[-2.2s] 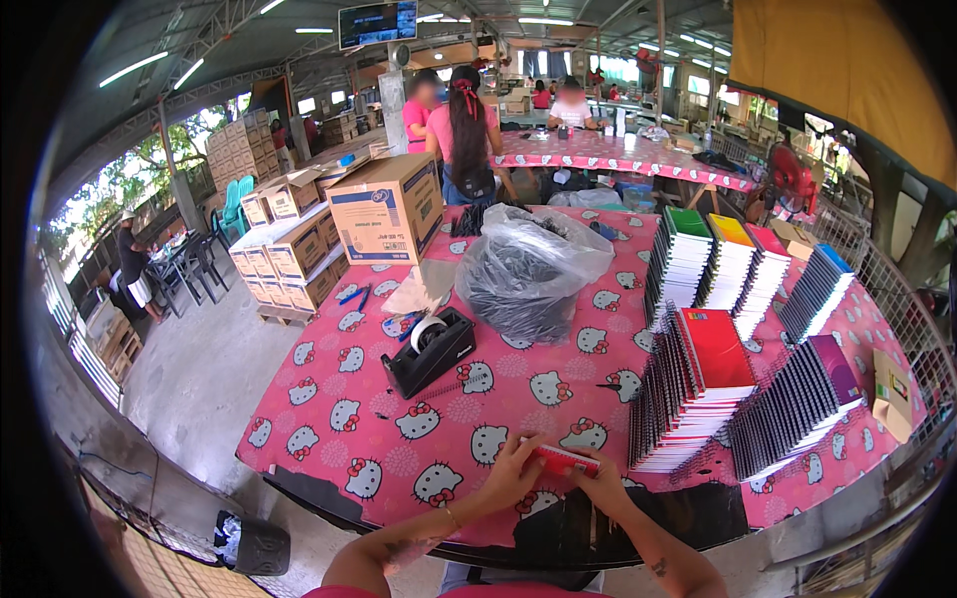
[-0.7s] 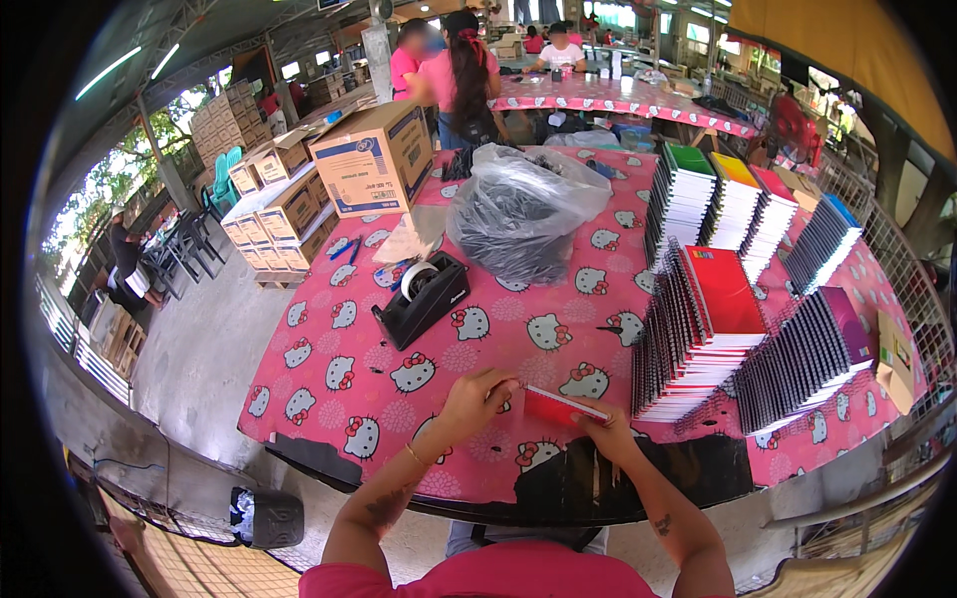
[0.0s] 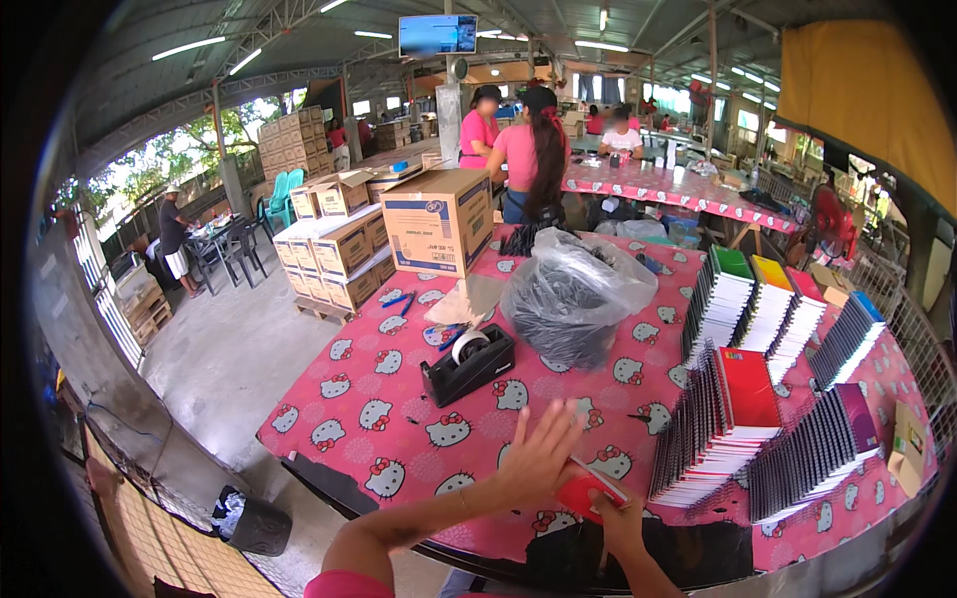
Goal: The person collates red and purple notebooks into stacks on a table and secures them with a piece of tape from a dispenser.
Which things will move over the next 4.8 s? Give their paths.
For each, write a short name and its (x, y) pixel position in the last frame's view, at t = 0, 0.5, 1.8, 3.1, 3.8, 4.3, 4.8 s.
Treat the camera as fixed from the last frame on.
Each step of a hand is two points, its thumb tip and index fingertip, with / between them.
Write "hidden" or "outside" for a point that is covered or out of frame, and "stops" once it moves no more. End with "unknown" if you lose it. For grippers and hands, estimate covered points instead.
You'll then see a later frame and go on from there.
red spiral notebook: (589, 490) (594, 498) (603, 498) (598, 491) (607, 480) stops
left hand: (570, 479)/(580, 431) (585, 502)/(583, 445) (592, 504)/(599, 466) (598, 521)/(602, 468) (596, 491)/(609, 460) (598, 482)/(607, 469) (598, 481)/(605, 470)

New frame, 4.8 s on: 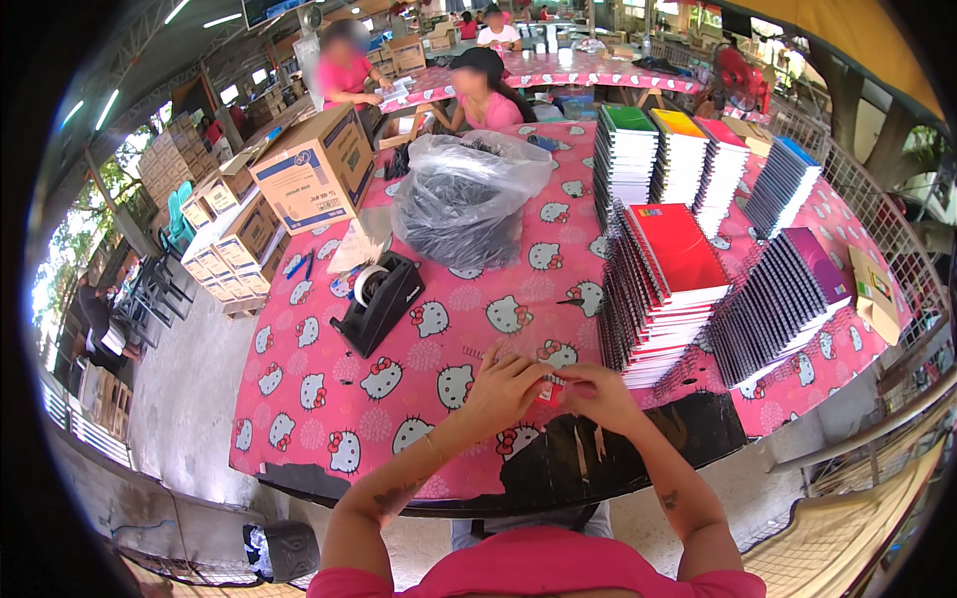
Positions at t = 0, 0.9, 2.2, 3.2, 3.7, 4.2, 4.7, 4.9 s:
red spiral notebook: (550, 392) (621, 285) (622, 252) (597, 284) stops
stack of red spiral notebooks: (659, 299) (659, 299) (611, 308) (586, 319) (583, 332) stops
blue-handled cutting pliers: (351, 283) (351, 283) (351, 283) (351, 283) (360, 277) (315, 263) (465, 367) (506, 358)
left hand: (546, 384)/(550, 370) (546, 314)/(576, 299) (554, 336)/(570, 329) (398, 307)/(397, 292) (366, 291)/(346, 269) (317, 266)/(328, 265) (446, 361)/(479, 347) (480, 344)/(519, 335)
right hand: (565, 399)/(562, 374) (659, 397)/(685, 363) (626, 327)/(625, 319) (602, 312)/(599, 306) (618, 324)/(613, 320) (639, 328)/(633, 326) (606, 168)/(577, 163) (475, 273)/(471, 253)

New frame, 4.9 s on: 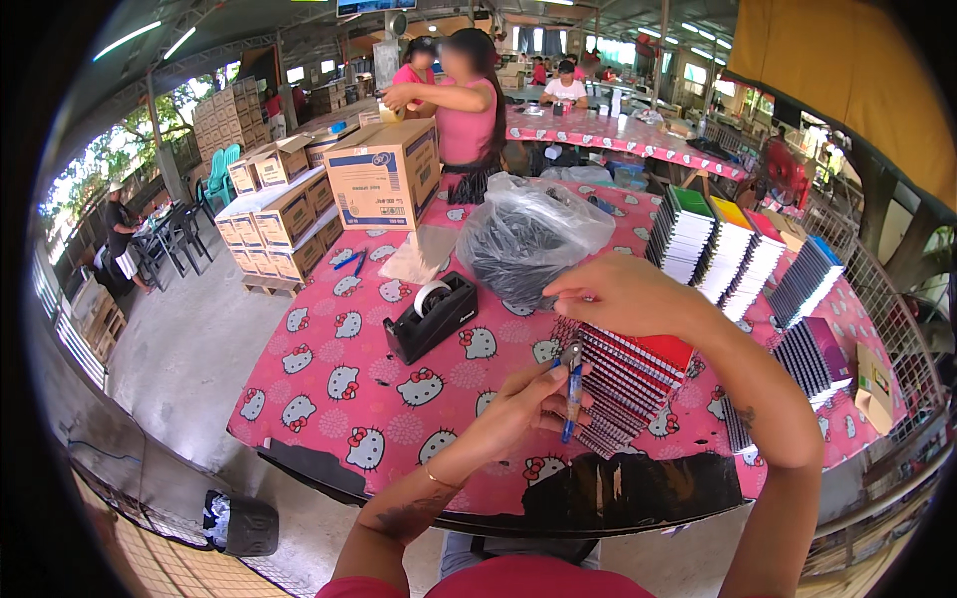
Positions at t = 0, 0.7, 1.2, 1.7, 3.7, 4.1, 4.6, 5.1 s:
blue-handled cutting pliers: (573, 386) (577, 380) (582, 392) (576, 390) (572, 391) (570, 400) stops
left hand: (558, 369)/(584, 369) (572, 360)/(591, 367) (570, 371)/(590, 373) (569, 370)/(588, 375) (559, 372)/(579, 377) (561, 383)/(580, 388) stops
right hand: (569, 308)/(563, 290) (570, 314)/(565, 302) (563, 325)/(561, 312) (566, 322)/(560, 310) (557, 340)/(568, 322) (552, 335)/(565, 324) (550, 348)/(564, 332) (554, 358)/(569, 335)

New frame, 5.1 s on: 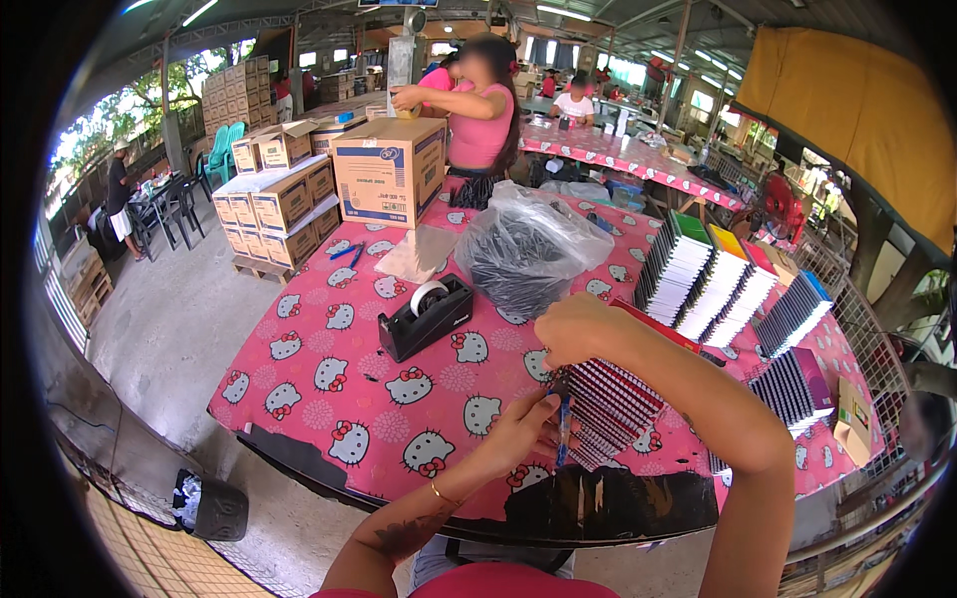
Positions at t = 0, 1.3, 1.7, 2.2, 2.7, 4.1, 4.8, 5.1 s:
blue-handled cutting pliers: (562, 414) (555, 418) (550, 417) (552, 424) (545, 434) (558, 422) (555, 427) (554, 437)
left hand: (552, 395)/(568, 400) (547, 401)/(562, 409) (553, 401)/(564, 410) (551, 403)/(562, 407) (540, 426)/(550, 428) (553, 406)/(563, 413) (548, 409)/(559, 415) (550, 421)/(559, 429)
right hand: (550, 367)/(565, 346) (548, 369)/(545, 349) (552, 368)/(552, 352) (547, 366)/(549, 362) (515, 352)/(514, 345) (551, 376)/(544, 360) (546, 377)/(544, 367) (548, 377)/(546, 371)

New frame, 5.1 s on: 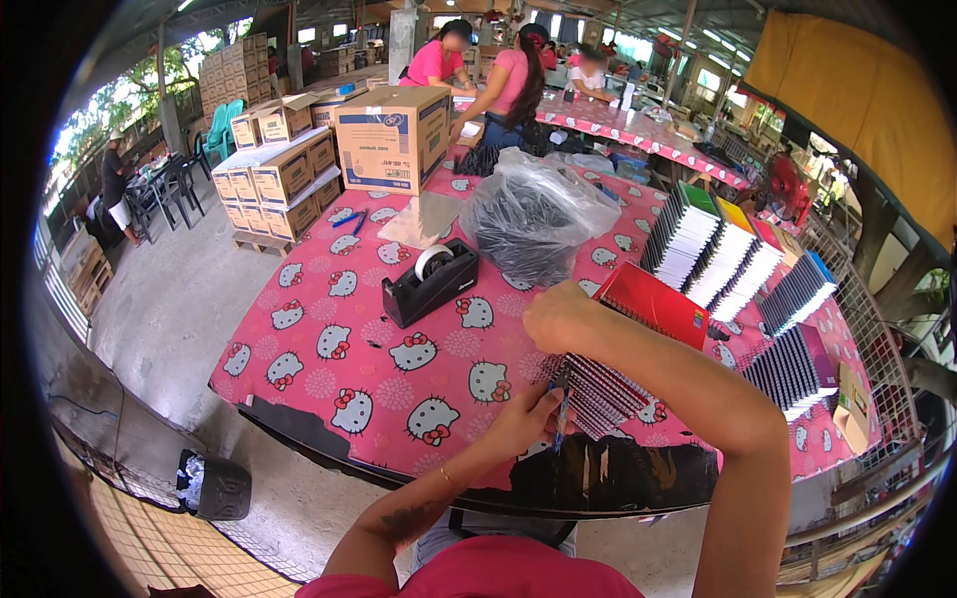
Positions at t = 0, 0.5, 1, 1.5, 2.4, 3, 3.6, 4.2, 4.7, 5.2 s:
blue-handled cutting pliers: (561, 404) (556, 402) (554, 406) (556, 410) (550, 416) (552, 420) (544, 419) (545, 423) stops
left hand: (557, 387)/(566, 396) (559, 385)/(566, 390) (558, 385)/(564, 391) (557, 390)/(563, 398) (555, 396)/(560, 404) (551, 401)/(557, 406) (550, 398)/(555, 403) (547, 402)/(554, 410) stops
right hand: (555, 342)/(553, 336) (549, 340)/(547, 338) (545, 349)/(543, 346) (545, 350)/(543, 348) (543, 352)/(539, 346) (534, 356)/(532, 353) (538, 360)/(536, 356) (532, 361)/(525, 352) (528, 364)/(519, 350) (529, 368)/(526, 362)

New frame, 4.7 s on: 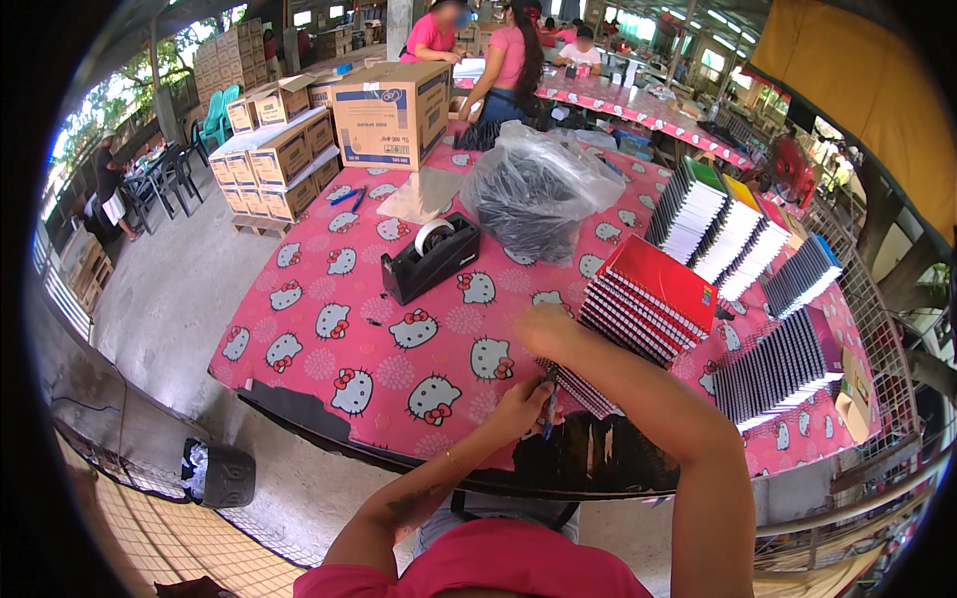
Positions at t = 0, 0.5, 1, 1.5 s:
right hand: (530, 340)/(522, 326) (531, 344)/(528, 338) (530, 345)/(528, 341) (529, 350)/(527, 347)

